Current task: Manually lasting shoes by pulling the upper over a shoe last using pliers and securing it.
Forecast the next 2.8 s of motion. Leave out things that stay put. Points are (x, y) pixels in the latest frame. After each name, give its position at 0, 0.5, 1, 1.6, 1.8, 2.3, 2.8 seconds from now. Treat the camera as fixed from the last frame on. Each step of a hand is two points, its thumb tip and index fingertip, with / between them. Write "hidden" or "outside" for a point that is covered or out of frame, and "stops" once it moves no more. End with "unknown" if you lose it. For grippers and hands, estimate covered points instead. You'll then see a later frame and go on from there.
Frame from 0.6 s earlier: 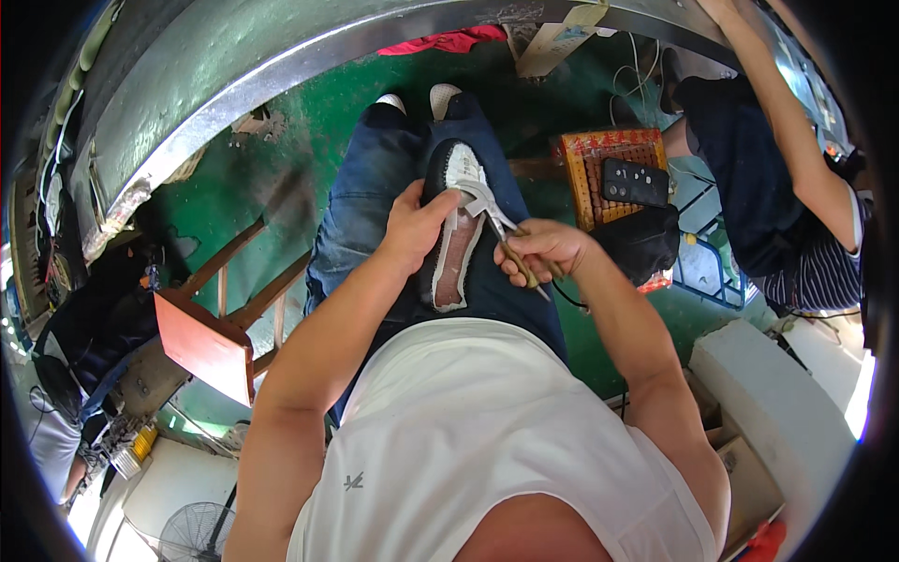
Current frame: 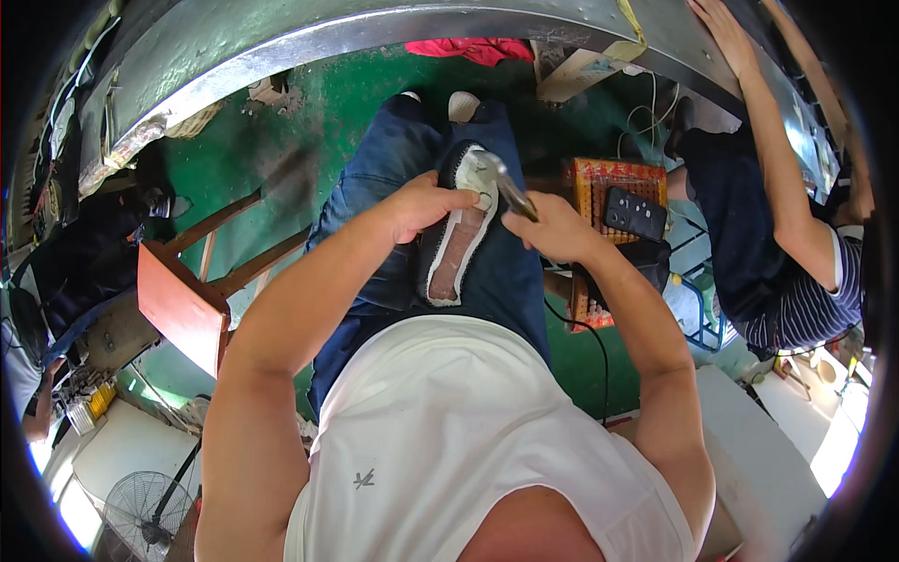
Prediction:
black shoe on a last: (457, 225) (459, 230) (470, 228) (468, 227) (465, 222) (374, 154) outside
metal lasting pliers: (515, 200) (499, 247) (509, 264) (514, 282) (511, 240) (530, 227) (506, 198)
left hand: (479, 198)/(456, 187) (476, 197)/(452, 183) (474, 230)/(454, 181) (456, 271)/(426, 204) (458, 271)/(421, 199) (342, 228)/(356, 128) outside
right hand: (511, 219)/(526, 232) (512, 263)/(520, 245) (518, 280)/(530, 271) (524, 304)/(537, 311) (512, 295)/(520, 294) (525, 242)/(521, 254) (506, 205)/(505, 222)

